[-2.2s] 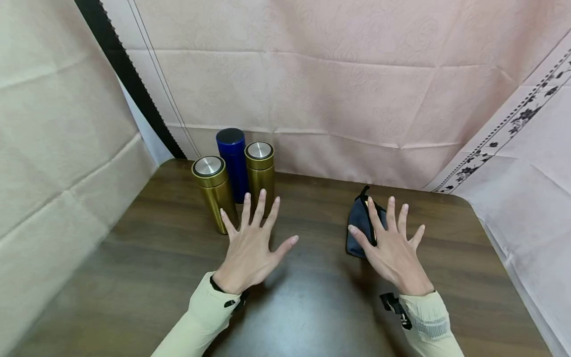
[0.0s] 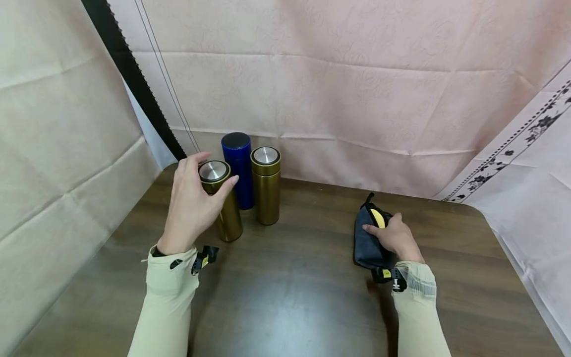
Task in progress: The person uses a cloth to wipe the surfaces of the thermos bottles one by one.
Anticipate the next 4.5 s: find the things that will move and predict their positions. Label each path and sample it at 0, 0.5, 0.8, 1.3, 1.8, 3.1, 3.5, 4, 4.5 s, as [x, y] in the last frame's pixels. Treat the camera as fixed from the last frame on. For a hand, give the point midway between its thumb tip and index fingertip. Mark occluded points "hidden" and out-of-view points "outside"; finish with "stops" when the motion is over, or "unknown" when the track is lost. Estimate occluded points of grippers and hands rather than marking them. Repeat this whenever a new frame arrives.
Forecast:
gold thermos bottle: [222, 202] [222, 203] [223, 203] [224, 205] [227, 210] [278, 222] [291, 225] [298, 225] [301, 224]
grey and yellow cloth: [371, 236] [370, 235] [370, 233] [370, 231] [369, 230] [370, 229] [369, 226] [366, 224] [360, 216]
left hand: [220, 166] [216, 169] [216, 170] [219, 171] [223, 174] [284, 193] [298, 197] [307, 197] [311, 196]
right hand: [381, 220] [371, 223] [371, 217] [369, 215] [369, 213] [372, 213] [369, 211] [365, 208] [359, 208]

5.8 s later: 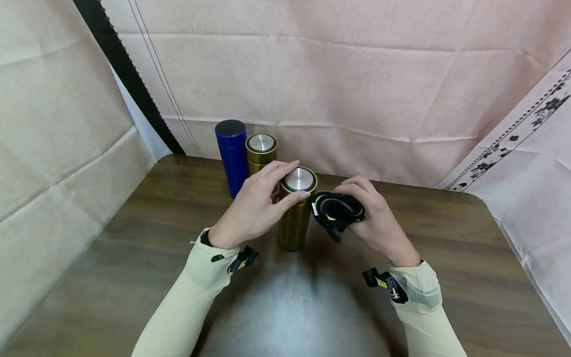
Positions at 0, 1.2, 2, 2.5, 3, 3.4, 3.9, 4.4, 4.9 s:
grey and yellow cloth: [338, 212] [324, 223] [315, 238] [312, 246] [319, 241] [326, 223] [328, 213] [322, 214] [318, 225]
right hand: [333, 205] [316, 222] [309, 243] [306, 249] [312, 244] [314, 231] [306, 217] [303, 218] [306, 227]

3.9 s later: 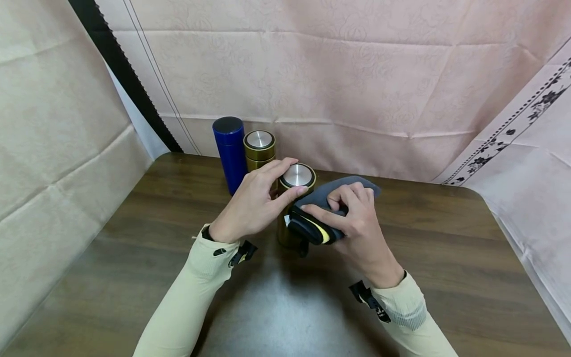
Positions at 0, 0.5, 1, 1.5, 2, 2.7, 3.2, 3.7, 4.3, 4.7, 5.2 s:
grey and yellow cloth: [327, 209] [321, 210] [317, 222] [305, 241] [303, 251] [305, 254] [312, 232] [316, 220] [291, 231] [285, 240] [280, 250]
right hand: [305, 214] [301, 214] [304, 223] [300, 238] [302, 251] [303, 253] [304, 228] [291, 217] [279, 226] [276, 237] [273, 252]

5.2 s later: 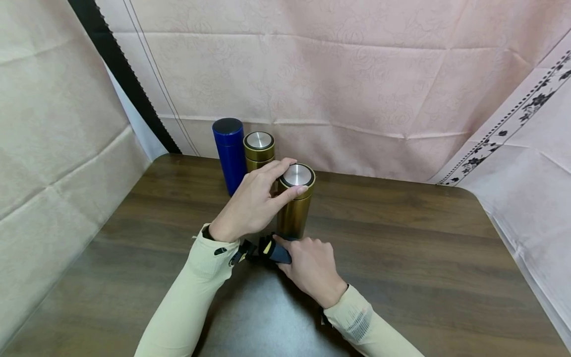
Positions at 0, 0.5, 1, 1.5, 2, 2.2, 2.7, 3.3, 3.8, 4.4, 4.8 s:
grey and yellow cloth: [279, 250] [282, 259] [320, 241] [339, 211] [329, 211] [330, 210] [327, 216] [322, 238] [321, 242] [322, 208] [321, 189]
right hand: [272, 251] [279, 260] [321, 247] [337, 189] [315, 190] [317, 191] [314, 201] [306, 216] [304, 217] [311, 187] [317, 169]

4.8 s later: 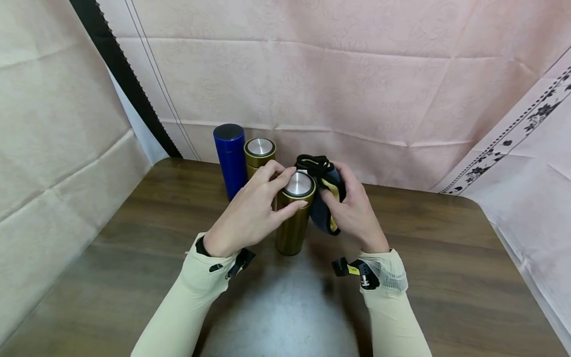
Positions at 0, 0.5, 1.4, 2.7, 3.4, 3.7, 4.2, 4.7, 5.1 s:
gold thermos bottle: [294, 215] [294, 215] [293, 215] [294, 215] [295, 214] [295, 215] [296, 216] [294, 216] [305, 221]
grey and yellow cloth: [323, 196] [319, 202] [312, 238] [312, 178] [309, 227] [314, 218] [323, 199] [339, 191] [355, 183]
left hand: [299, 186] [299, 186] [299, 186] [298, 187] [298, 188] [298, 189] [299, 189] [299, 199] [311, 204]
right hand: [319, 176] [308, 182] [302, 215] [305, 178] [295, 205] [295, 202] [323, 177] [333, 175] [352, 179]

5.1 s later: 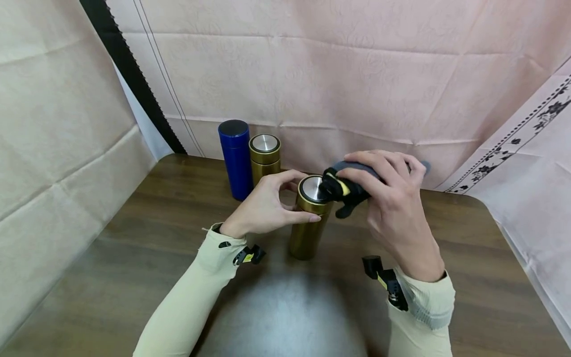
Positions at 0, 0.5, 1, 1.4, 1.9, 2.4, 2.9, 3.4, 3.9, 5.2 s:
grey and yellow cloth: [361, 180] [358, 189] [346, 180] [362, 180] [352, 186] [352, 180] [369, 184] [362, 188] [350, 181] [354, 188]
left hand: [315, 201] [323, 208] [320, 211] stops
right hand: [359, 177] [348, 195] [333, 182] [350, 184] [341, 194] [340, 183] [356, 190] [346, 197] [337, 184] [340, 197]

